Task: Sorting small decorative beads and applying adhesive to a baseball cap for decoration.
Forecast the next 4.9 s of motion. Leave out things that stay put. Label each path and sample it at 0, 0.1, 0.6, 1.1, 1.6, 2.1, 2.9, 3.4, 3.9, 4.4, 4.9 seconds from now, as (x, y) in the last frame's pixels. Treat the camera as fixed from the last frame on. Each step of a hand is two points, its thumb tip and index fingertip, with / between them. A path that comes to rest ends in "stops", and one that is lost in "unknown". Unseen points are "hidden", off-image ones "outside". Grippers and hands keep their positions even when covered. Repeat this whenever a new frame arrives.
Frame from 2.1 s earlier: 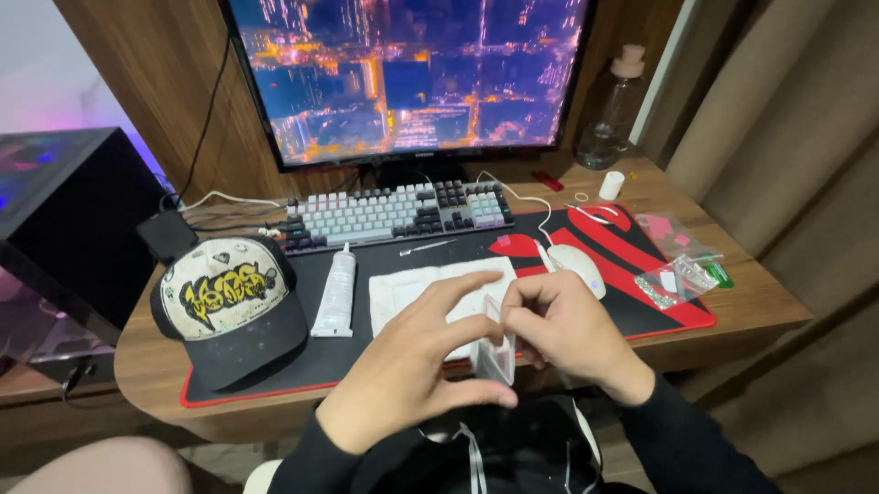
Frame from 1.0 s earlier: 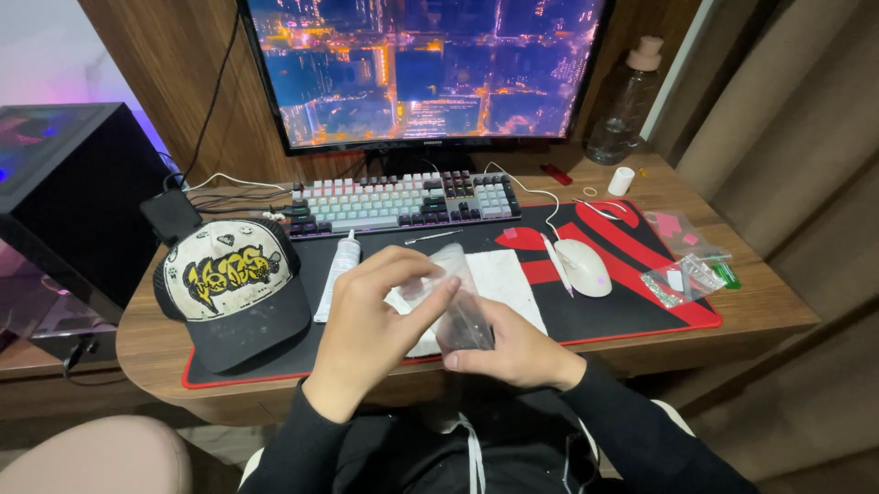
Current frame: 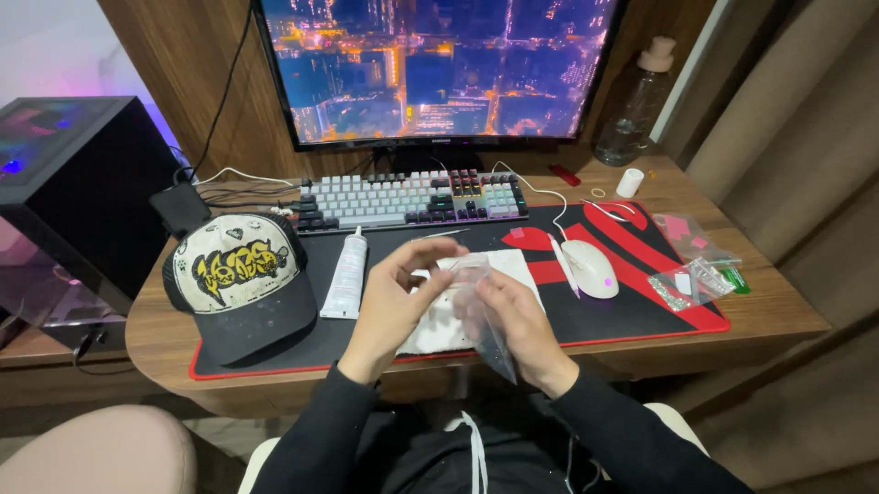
clear zip bag of black beads: (483, 318) (485, 318) (485, 314) (486, 321) (519, 284) (507, 269) (496, 275) stops
small white bead tray: hidden hidden hidden hidden (423, 290) (471, 299) stops
left hand: (466, 270)/(461, 244) (454, 272)/(446, 241) (468, 298)/(459, 293) (470, 296)/(463, 290) (437, 324)/(419, 258) (489, 341)/(466, 264) (481, 336)/(458, 268) stops
right hand: (480, 279)/(453, 285) (476, 275)/(453, 274) (471, 289)/(457, 273) (472, 287)/(459, 272) (521, 252)/(498, 245) (498, 278)/(496, 247) (485, 296)/(488, 263) (480, 299)/(485, 267) stops

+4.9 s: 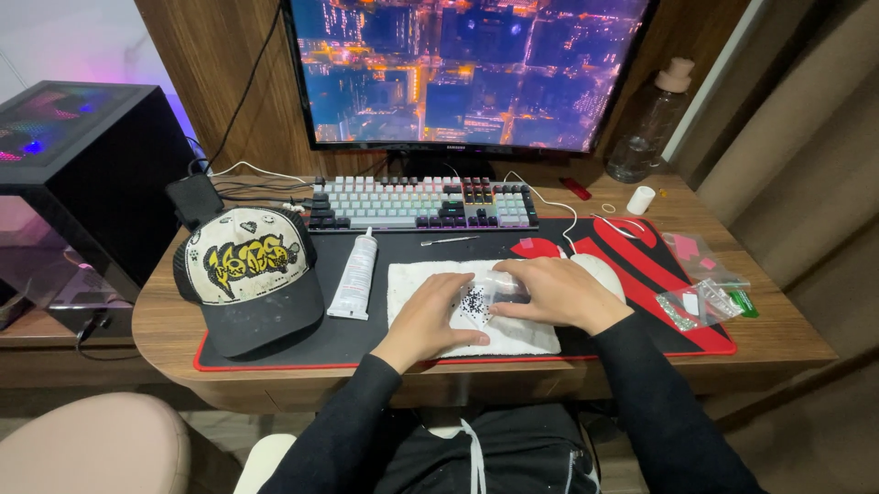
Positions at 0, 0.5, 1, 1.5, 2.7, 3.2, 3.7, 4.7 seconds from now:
clear zip bag of black beads: (505, 288) (531, 281) (519, 280) (492, 298) (479, 297) (651, 227) (653, 243) (658, 277)
small white bead tray: (475, 305) (476, 303) (474, 299) (474, 299) (474, 299) (474, 299) (474, 299) (484, 286)
left hand: (487, 345)/(470, 278) (488, 344)/(469, 277) (493, 343)/(468, 269) (486, 277)/(478, 267) (480, 266)/(468, 228) unknown
right hand: (492, 311)/(495, 271) (510, 289)/(509, 253) (520, 251)/(507, 225) (516, 253)/(462, 228) (486, 263)/(485, 272) (680, 199)/(678, 195) (586, 252)/(583, 229) (478, 328)/(489, 248)

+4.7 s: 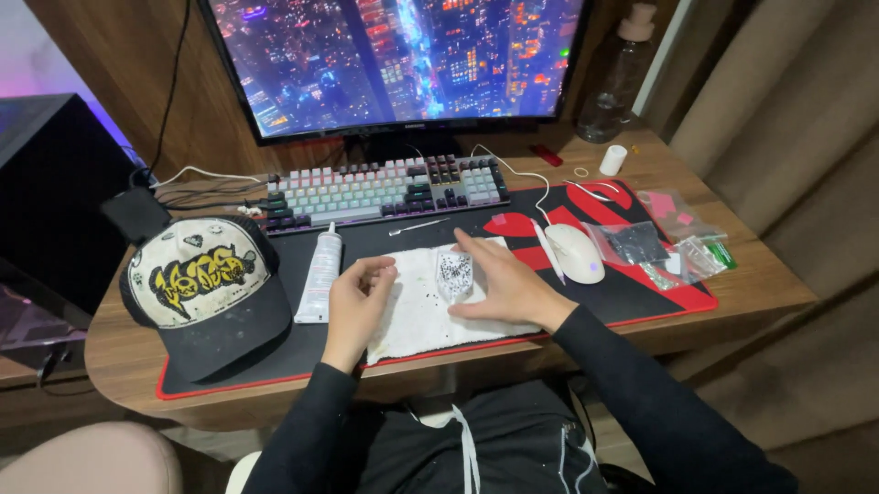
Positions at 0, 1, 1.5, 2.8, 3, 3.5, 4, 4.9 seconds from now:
small white bead tray: (455, 274) (499, 249) (499, 248) (496, 268) (495, 268) (477, 264) (481, 250) (448, 280)
left hand: (391, 270)/(391, 264) (458, 294)/(463, 291) (460, 284)/(459, 279) (469, 287)/(472, 281) (467, 284)/(468, 280) (470, 248)/(465, 246) (428, 284)/(430, 278) (435, 267)/(440, 263)
right hand: (453, 318)/(456, 233) (497, 288)/(503, 206) (501, 286)/(507, 207) (495, 305)/(488, 227) (495, 307)/(489, 227) (476, 303)/(473, 218) (482, 290)/(478, 203) (449, 319)/(446, 236)

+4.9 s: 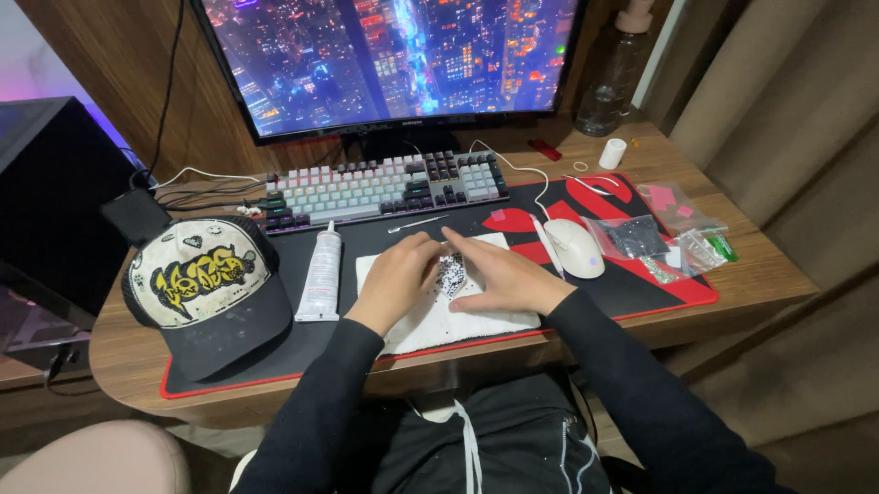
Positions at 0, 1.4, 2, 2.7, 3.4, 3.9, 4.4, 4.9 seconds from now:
black and white baseball cap with yellow graffiti: (203, 291) (203, 291) (203, 291) (203, 291) (203, 291) (196, 280) (471, 210) (455, 247)
left hand: (437, 262)/(442, 257) (438, 271)/(440, 270) (430, 297)/(437, 290) (436, 270)/(434, 270) (274, 364)/(273, 349) (184, 342)/(190, 313) (444, 283)/(426, 233) (402, 243)/(363, 201)
right hand: (452, 314)/(448, 231) (460, 315)/(451, 231) (464, 312)/(455, 228) (453, 316)/(445, 237) (459, 290)/(452, 232) (453, 287)/(445, 241) (539, 206)/(486, 194) (537, 230)/(503, 213)

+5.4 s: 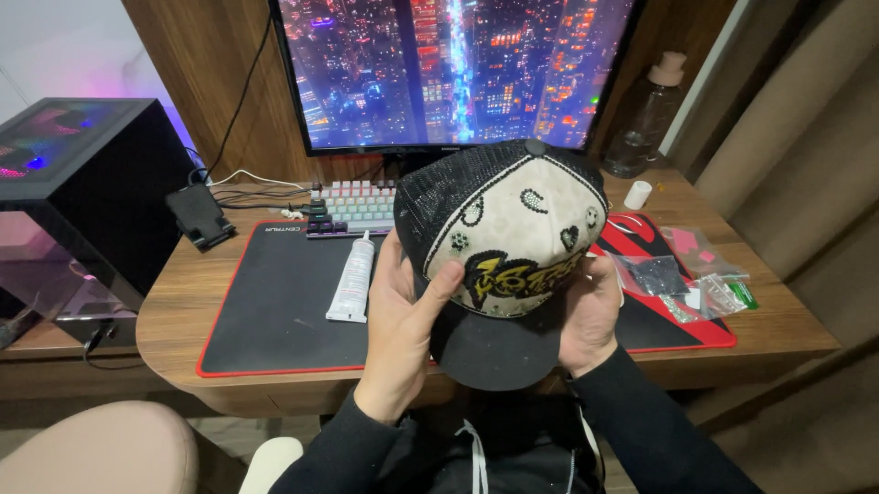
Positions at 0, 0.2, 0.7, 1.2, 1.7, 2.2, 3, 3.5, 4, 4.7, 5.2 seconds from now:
black and white baseball cap with yellow graffiti: (500, 266) (498, 266) (492, 268) (487, 276) (431, 327) (330, 339) (216, 340) (217, 313) (348, 295) (344, 288) (344, 288)
white glue tube: (353, 280) (353, 280) (353, 280) (353, 280) (353, 280) (353, 280) (353, 280) (385, 215) (600, 233) (474, 243) (228, 330)
left hand: (454, 259)/(412, 207) (454, 259)/(412, 206) (442, 267)/(411, 211) (423, 279)/(402, 211) (382, 252)/(393, 267) (296, 259)/(286, 290) (141, 271)/(160, 272) (125, 242)/(159, 245) (321, 217)/(321, 231) (224, 252)/(240, 260) (68, 373)/(124, 358)
right hand: (581, 257)/(550, 221) (572, 262)/(544, 227) (563, 276)/(533, 237) (550, 282)/(528, 252) (489, 318)/(470, 296) (502, 279)/(495, 268) (376, 265)/(327, 262) (412, 228)/(394, 193) (588, 222)/(567, 234) (480, 236)/(466, 228) (234, 359)/(235, 301)

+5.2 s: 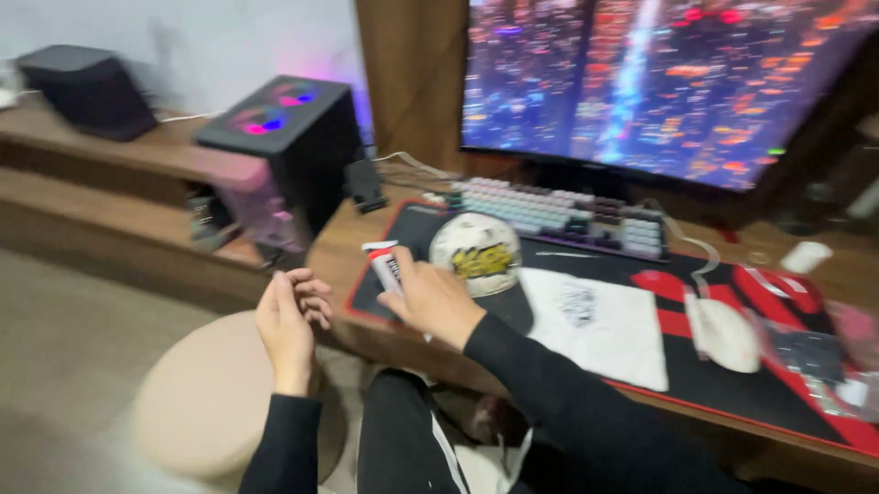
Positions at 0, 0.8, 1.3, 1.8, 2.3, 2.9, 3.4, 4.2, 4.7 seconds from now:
white glue tube: (390, 274) (363, 299) hidden hidden hidden hidden hidden hidden hidden
left hand: (279, 274)/(310, 275) outside unknown
right hand: (384, 299)/(393, 255) (75, 480)/(86, 455) unknown

